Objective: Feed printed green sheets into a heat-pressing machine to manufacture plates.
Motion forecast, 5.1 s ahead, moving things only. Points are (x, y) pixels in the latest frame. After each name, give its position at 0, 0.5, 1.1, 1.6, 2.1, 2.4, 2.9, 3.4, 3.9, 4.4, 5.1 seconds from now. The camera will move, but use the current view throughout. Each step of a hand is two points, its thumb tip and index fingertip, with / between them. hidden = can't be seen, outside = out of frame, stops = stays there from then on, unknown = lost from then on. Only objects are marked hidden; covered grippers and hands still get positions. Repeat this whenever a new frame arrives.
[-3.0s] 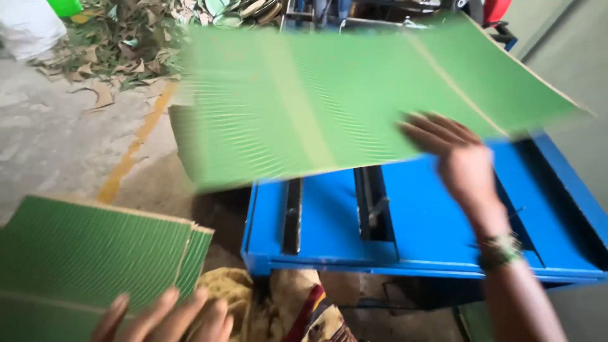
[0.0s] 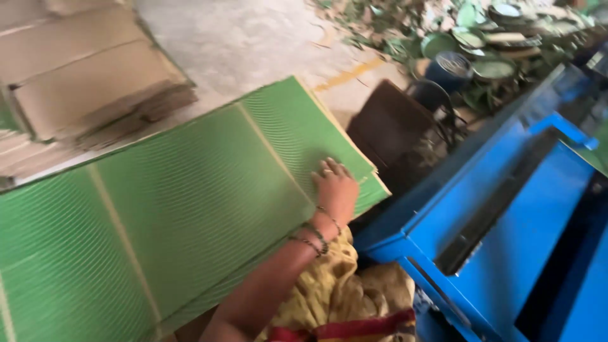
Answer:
green leaf-print sheet: (176, 223) (310, 193) (456, 178) (457, 149) outside outside outside outside outside outside outside
green leaf-print sheet: hidden hidden hidden (319, 179) (319, 179) (319, 179) (319, 179) (319, 179) (319, 179) (203, 246) (251, 240)
left hand: (342, 178)/(334, 160) (343, 234)/(352, 197) (451, 223)/(461, 191) (389, 204)/(399, 173) (541, 291)/(535, 230) (585, 293)/(584, 251) (538, 289)/(563, 231) (525, 291)/(541, 228) (525, 261)/(533, 233) outside (274, 301)/(287, 270)

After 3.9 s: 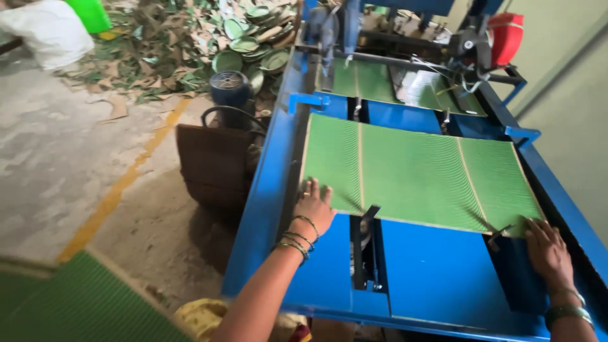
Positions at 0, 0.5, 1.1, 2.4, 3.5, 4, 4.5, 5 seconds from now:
green leaf-print sheet: (416, 176) (401, 92) stops
green leaf-print sheet: (95, 306) outside outside (437, 138) (420, 181) (426, 202) (429, 215) (424, 192)
left hand: (335, 212)/(328, 186) outside outside unknown
right hand: (526, 233)/(528, 220) (424, 233)/(414, 236) (236, 297)/(201, 307) (504, 174)/(492, 171) (450, 226)/(427, 210) (497, 247)/(503, 216) (530, 251)/(536, 233) (520, 231)/(525, 211)

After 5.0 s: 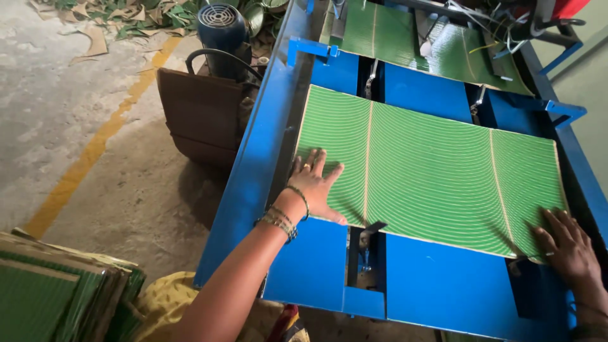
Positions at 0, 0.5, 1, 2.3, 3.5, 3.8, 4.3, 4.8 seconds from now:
green leaf-print sheet: (432, 173) (432, 47) stops
green leaf-print sheet: (33, 304) (33, 304) (33, 304) outside (439, 158) (440, 173) (435, 181) (434, 180)
left hand: (342, 226)/(340, 163) (334, 209)/(335, 193) outside outside (243, 293)/(235, 278) (331, 249)/(324, 225) (364, 199)/(358, 135) (361, 201)/(348, 142)
right hand: (537, 231)/(548, 208) (549, 222)/(565, 211) (303, 269)/(303, 251) outside (458, 202)/(445, 192) (466, 233)/(449, 215) (558, 220)/(574, 203) (548, 226)/(562, 203)

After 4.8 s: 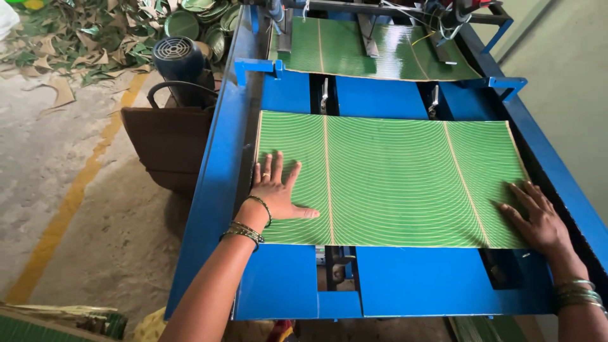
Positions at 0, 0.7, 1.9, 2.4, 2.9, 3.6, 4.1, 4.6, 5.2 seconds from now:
green leaf-print sheet: (391, 181) (392, 147) (361, 54) stops
green leaf-print sheet: outside outside outside outside (247, 217) (378, 154) (378, 164) (390, 184) (389, 190)
left hand: (315, 218)/(297, 161) (310, 192)/(298, 164) outside unknown
right hand: (503, 207)/(513, 182) (510, 203)/(521, 183) outside outside (370, 231)/(330, 224) (429, 175)/(415, 169) (420, 206)/(393, 189) (474, 214)/(478, 187) (497, 224)/(506, 200)

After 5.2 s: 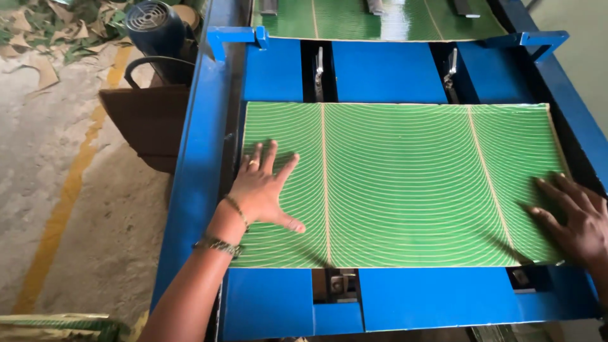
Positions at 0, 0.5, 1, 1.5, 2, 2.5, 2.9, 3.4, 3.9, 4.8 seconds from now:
green leaf-print sheet: (404, 185) (391, 157) (378, 118) outside stops
green leaf-print sheet: outside outside outside outside outside outside outside (200, 186) (389, 146) (402, 186)
left hand: (301, 233)/(296, 155) (296, 207)/(294, 134) (294, 195)/(286, 160) outside outside outside outside outside outside (301, 235)/(283, 150)
right hand: (529, 209)/(543, 180) (524, 178)/(531, 154) (533, 161)/(541, 143) unknown

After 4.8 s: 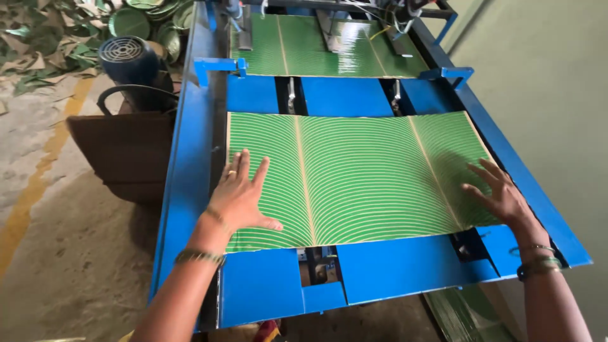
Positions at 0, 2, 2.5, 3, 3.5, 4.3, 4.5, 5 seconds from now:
green leaf-print sheet: (361, 179) (335, 43) stops
green leaf-print sheet: outside outside outside outside outside (377, 147) (369, 153) (373, 169)
left hand: (281, 227)/(263, 156) outside outside outside outside outside (232, 298)/(220, 280) (304, 211)/(288, 187)

